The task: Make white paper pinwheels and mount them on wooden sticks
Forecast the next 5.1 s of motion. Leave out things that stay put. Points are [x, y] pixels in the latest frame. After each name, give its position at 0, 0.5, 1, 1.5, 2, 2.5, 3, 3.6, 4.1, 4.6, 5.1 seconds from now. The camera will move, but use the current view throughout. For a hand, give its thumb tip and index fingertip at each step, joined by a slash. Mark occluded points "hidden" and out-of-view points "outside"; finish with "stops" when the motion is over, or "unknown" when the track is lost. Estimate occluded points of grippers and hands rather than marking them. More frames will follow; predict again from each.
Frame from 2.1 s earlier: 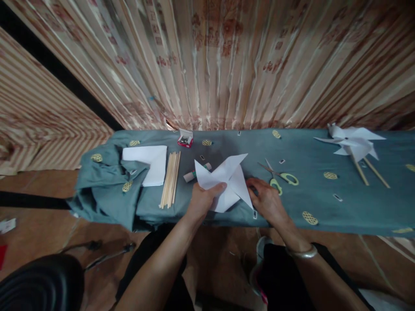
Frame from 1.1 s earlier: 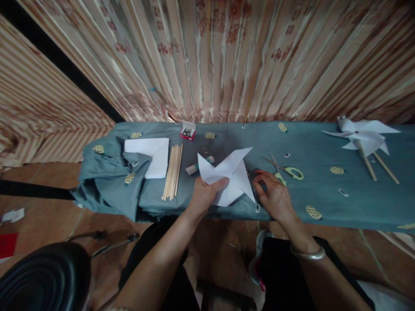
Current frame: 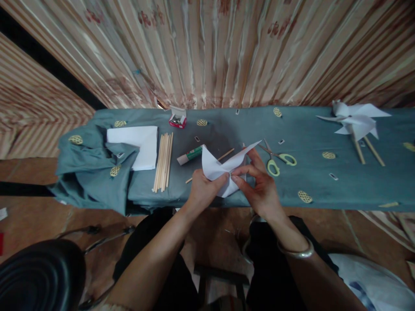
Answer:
white paper pinwheel: [229, 172] [230, 171] [231, 171] [232, 174] [234, 174] [236, 180] [240, 184] [242, 182] [241, 181] [240, 184] [244, 179]
metal thumbtack: [230, 175] [232, 174] [232, 174] [234, 175] [234, 174] [236, 180] [239, 186] [242, 184] [240, 181] [239, 186] [244, 179]
left hand: [230, 174]/[228, 167] [231, 174]/[228, 170] [231, 175]/[230, 171] [234, 176]/[228, 173] [234, 175]/[228, 171] [237, 182]/[231, 177] [242, 188]/[238, 184] [245, 188]/[240, 183] [243, 184]/[237, 179] [243, 186]/[241, 183] [230, 170]/[234, 170]
right hand: [234, 176]/[232, 176] [235, 174]/[234, 175] [235, 172]/[235, 171] [235, 176]/[242, 155] [252, 168]/[247, 156] [238, 183]/[237, 177] [239, 188]/[239, 182] [244, 185]/[241, 181] [251, 179]/[243, 179] [241, 185]/[240, 181] [246, 180]/[245, 176]

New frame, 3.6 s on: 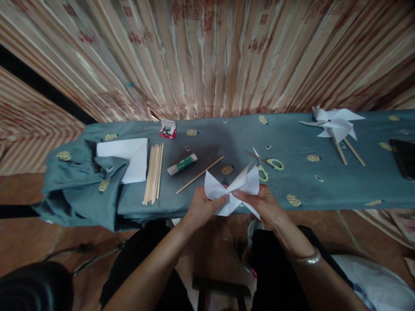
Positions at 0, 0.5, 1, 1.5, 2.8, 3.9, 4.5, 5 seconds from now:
white paper pinwheel: [230, 191] [229, 190] [229, 193] [232, 188] [249, 207] [246, 207] [301, 179] [340, 177]
wooden stick: [200, 175] [200, 175] [200, 175] [200, 175] [225, 190] [226, 192] [221, 189] [244, 185]
left hand: [233, 197]/[229, 192] [230, 193]/[226, 188] [231, 195]/[230, 191] [216, 180]/[222, 179] [224, 196]/[225, 192] [224, 194]/[225, 195] [225, 192]/[224, 189] [251, 188]/[255, 187]
right hand: [232, 194]/[230, 189] [238, 187]/[232, 188] [229, 194]/[229, 190] [234, 188]/[234, 184] [256, 212]/[253, 193] [252, 211]/[248, 190] [293, 177]/[297, 174] [336, 175]/[343, 170]

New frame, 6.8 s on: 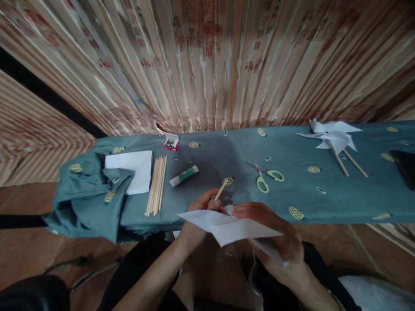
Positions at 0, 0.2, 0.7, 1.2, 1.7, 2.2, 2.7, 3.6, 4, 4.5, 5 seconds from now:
white paper pinwheel: [230, 225] [229, 223] [237, 223] [237, 225] [237, 227] [235, 226] [237, 221] [224, 203] [222, 206] [219, 205] [219, 205]
wooden stick: [217, 198] [218, 200] [219, 206] [222, 208] [221, 210] [221, 209] [221, 208] [212, 255] [214, 263] [211, 250] [212, 250]
left hand: [224, 199]/[226, 193] [219, 200]/[225, 199] [223, 207]/[225, 206] [224, 210]/[227, 204] [223, 210]/[225, 205] [223, 211]/[224, 205] [222, 209]/[223, 206] [228, 227]/[222, 225] [227, 236]/[220, 230] [219, 230]/[217, 222] [220, 237]/[219, 230]
right hand: [247, 227]/[237, 219] [245, 222]/[235, 212] [250, 226]/[241, 209] unknown

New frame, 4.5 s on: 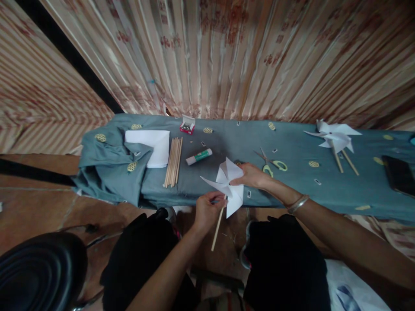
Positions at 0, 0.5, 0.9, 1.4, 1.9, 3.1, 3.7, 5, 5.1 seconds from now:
wooden stick: [220, 218] [222, 217] [223, 216] [223, 217] [225, 217] [228, 218] [232, 218] [229, 216] [229, 215]
left hand: [228, 202]/[226, 197] [231, 206]/[227, 204] [228, 202]/[229, 208] [230, 203]/[230, 209] [230, 203]/[232, 209] [232, 202]/[234, 210] [234, 202]/[236, 215] stops

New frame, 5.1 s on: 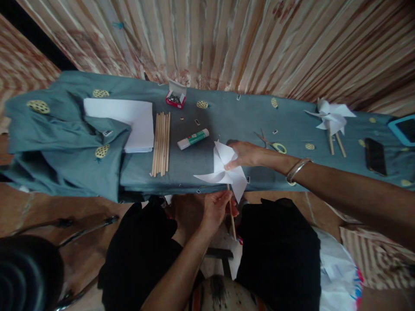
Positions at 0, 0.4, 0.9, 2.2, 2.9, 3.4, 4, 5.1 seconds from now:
white paper pinwheel: [224, 169] [225, 168] [235, 164] [239, 121] [229, 128] [222, 135] [225, 140] [222, 139]
wooden stick: [230, 205] [231, 207] [235, 206] [236, 159] [226, 165] [216, 172] [214, 176] [214, 175]
metal thumbtack: hidden hidden [235, 164] [239, 121] [229, 128] [225, 134] [227, 139] [225, 137]
left hand: [235, 190]/[235, 203] [234, 191]/[235, 204] [242, 190]/[241, 193] [242, 148]/[241, 152] [240, 145]/[233, 144] [230, 134]/[219, 131] [233, 139]/[220, 132] [229, 139]/[218, 129]
right hand: [227, 169]/[227, 159] [227, 170]/[227, 162] [242, 141]/[239, 140] [229, 175]/[228, 179] [217, 182]/[218, 187] [205, 190]/[207, 196] [202, 194]/[205, 200] [210, 181]/[208, 188]

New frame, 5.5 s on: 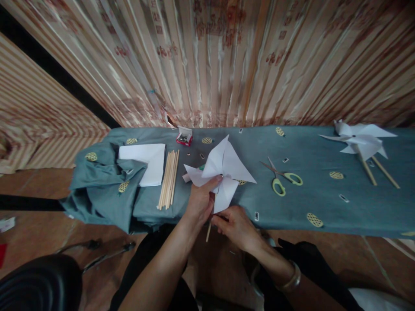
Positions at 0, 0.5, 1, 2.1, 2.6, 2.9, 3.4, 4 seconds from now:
white paper pinwheel: [221, 175] [222, 171] [219, 173] [214, 171] [214, 172] [212, 172] [215, 174] [221, 175]
wooden stick: [213, 213] [221, 206] [220, 207] [239, 190] [238, 191] [239, 193] [243, 200] [259, 180]
metal thumbtack: [222, 175] [222, 170] [219, 173] [214, 173] [213, 173] [212, 174] [215, 175] [221, 176]
left hand: [224, 177]/[216, 166] [223, 177]/[218, 169] [221, 174]/[215, 165] [214, 173]/[207, 162] [214, 172]/[204, 161] [213, 173]/[206, 163] [215, 174]/[207, 163] [221, 176]/[215, 167]
right hand: [213, 217]/[214, 229] [218, 209]/[219, 218] [220, 212]/[221, 220] [246, 202]/[241, 194] [246, 202]/[241, 197] [247, 205]/[243, 203] [250, 207]/[243, 205] [266, 188]/[263, 183]

